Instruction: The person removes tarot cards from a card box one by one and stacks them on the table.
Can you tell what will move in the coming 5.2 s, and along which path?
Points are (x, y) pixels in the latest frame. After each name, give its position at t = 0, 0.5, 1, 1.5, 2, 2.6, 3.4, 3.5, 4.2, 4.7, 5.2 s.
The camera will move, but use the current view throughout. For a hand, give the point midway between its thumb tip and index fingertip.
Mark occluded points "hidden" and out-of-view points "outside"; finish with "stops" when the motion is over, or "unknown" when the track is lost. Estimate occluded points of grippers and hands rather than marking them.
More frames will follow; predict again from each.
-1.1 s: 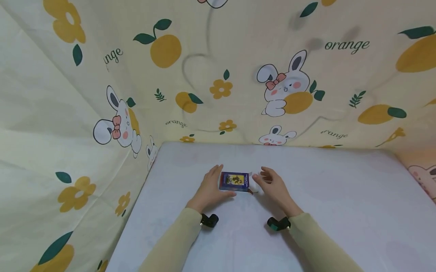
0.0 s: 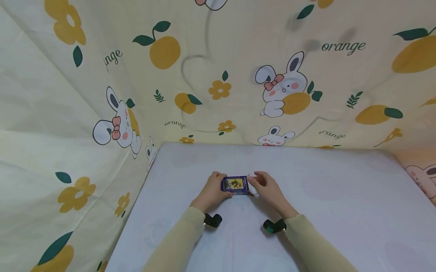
right hand: (256, 175) (257, 177) (255, 180) (255, 186) (255, 191) (257, 189) (259, 187) (259, 186) (263, 182) (267, 178) (268, 182)

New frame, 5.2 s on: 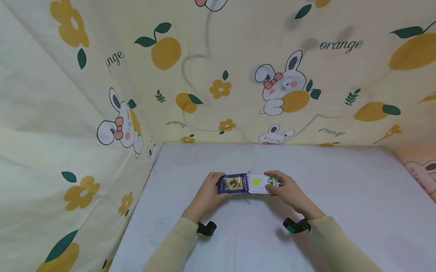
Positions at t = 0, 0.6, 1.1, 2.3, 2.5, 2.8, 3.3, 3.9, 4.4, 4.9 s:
white tarot card with yellow disc: (262, 184) (278, 178) (281, 182) stops
right hand: (269, 180) (286, 173) (289, 178) (289, 186) (288, 187) (287, 187) (287, 184) (271, 179) (263, 181) (260, 184)

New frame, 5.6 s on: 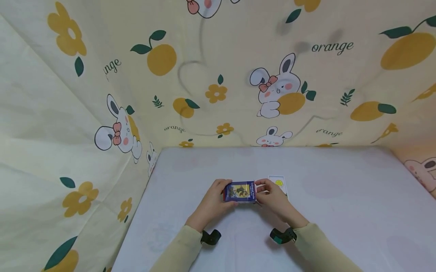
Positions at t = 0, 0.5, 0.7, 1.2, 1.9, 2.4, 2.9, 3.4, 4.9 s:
purple tarot card box: (240, 192) (238, 191) (237, 191) (236, 189) (234, 189) (234, 189) (233, 189) hidden (232, 191)
yellow multicolored tarot card: hidden (255, 187) (254, 187) (256, 188) (260, 189) (261, 188) (262, 191) (267, 196) (277, 187)
right hand: (258, 189) (258, 189) (257, 188) (261, 184) (270, 182) (270, 182) (268, 185) (272, 193) (287, 184)

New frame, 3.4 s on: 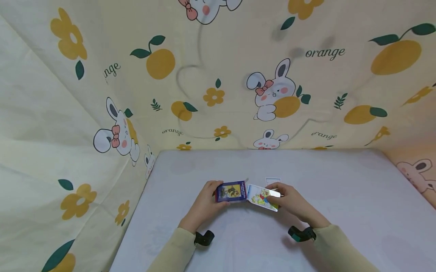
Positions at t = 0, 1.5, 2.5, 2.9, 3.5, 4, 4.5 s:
yellow multicolored tarot card: (264, 197) (274, 188) stops
right hand: (269, 194) (283, 185) (286, 186) (284, 187) (285, 190) stops

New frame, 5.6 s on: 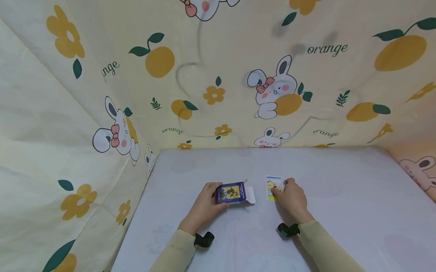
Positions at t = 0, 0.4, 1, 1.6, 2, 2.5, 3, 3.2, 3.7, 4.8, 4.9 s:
right hand: (283, 187) (282, 187) (272, 183) (261, 188) (257, 190) (254, 194) (255, 194) (255, 194) (256, 193) (268, 184) (268, 184)

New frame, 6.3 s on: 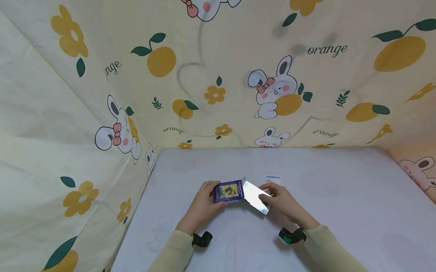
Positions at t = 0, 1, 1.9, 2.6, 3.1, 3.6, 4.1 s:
blue tarot card with moon: (257, 197) (268, 186) (273, 184) stops
right hand: (262, 194) (275, 183) (281, 182) (282, 184) (282, 188) (282, 189) (284, 183)

